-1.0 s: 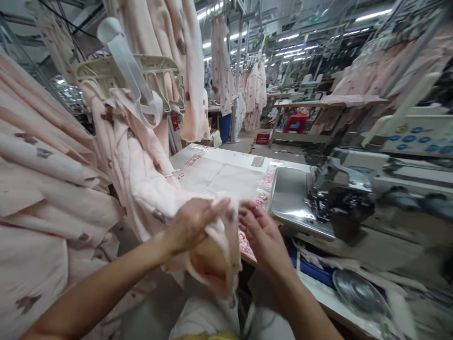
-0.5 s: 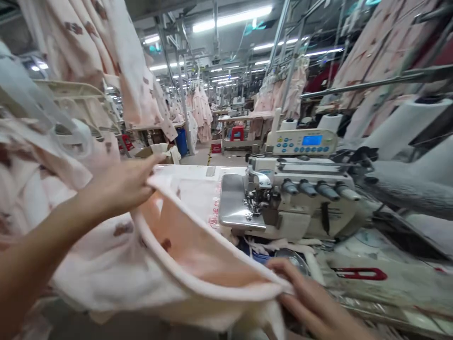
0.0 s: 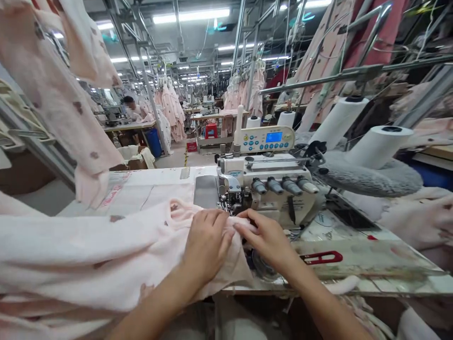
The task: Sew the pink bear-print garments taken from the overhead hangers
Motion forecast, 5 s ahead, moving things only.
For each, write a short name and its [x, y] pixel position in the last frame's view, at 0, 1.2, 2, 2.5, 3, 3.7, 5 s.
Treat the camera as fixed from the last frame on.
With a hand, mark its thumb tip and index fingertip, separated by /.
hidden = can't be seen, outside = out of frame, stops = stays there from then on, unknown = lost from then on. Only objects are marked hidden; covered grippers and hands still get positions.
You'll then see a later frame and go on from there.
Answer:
pink bear-print garment: [113, 255] [146, 244] [161, 240] [156, 249] [158, 250] [158, 243] [105, 263]
left hand: [224, 224]/[226, 211] [222, 210]/[222, 215] [221, 203]/[218, 207] [228, 261]/[237, 259] [231, 266]/[246, 258] [218, 202]/[216, 202] [179, 229]/[180, 230]
right hand: [237, 224]/[236, 223] [250, 220]/[244, 217] [240, 233]/[243, 248] [250, 249]/[244, 254] [249, 259]/[248, 279] [253, 260]/[244, 254] [219, 249]/[216, 261]

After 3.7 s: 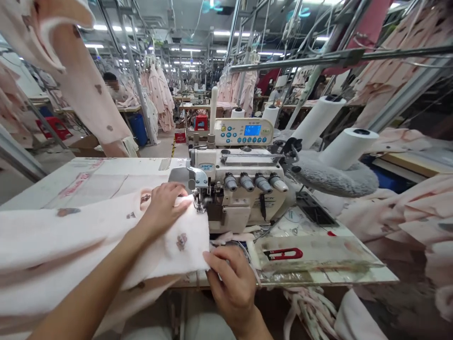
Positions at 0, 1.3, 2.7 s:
pink bear-print garment: [106, 244] [36, 268] outside
left hand: [189, 197]/[187, 197] [140, 225]/[145, 226] outside
right hand: [214, 260]/[204, 255] [180, 248]/[178, 259] unknown

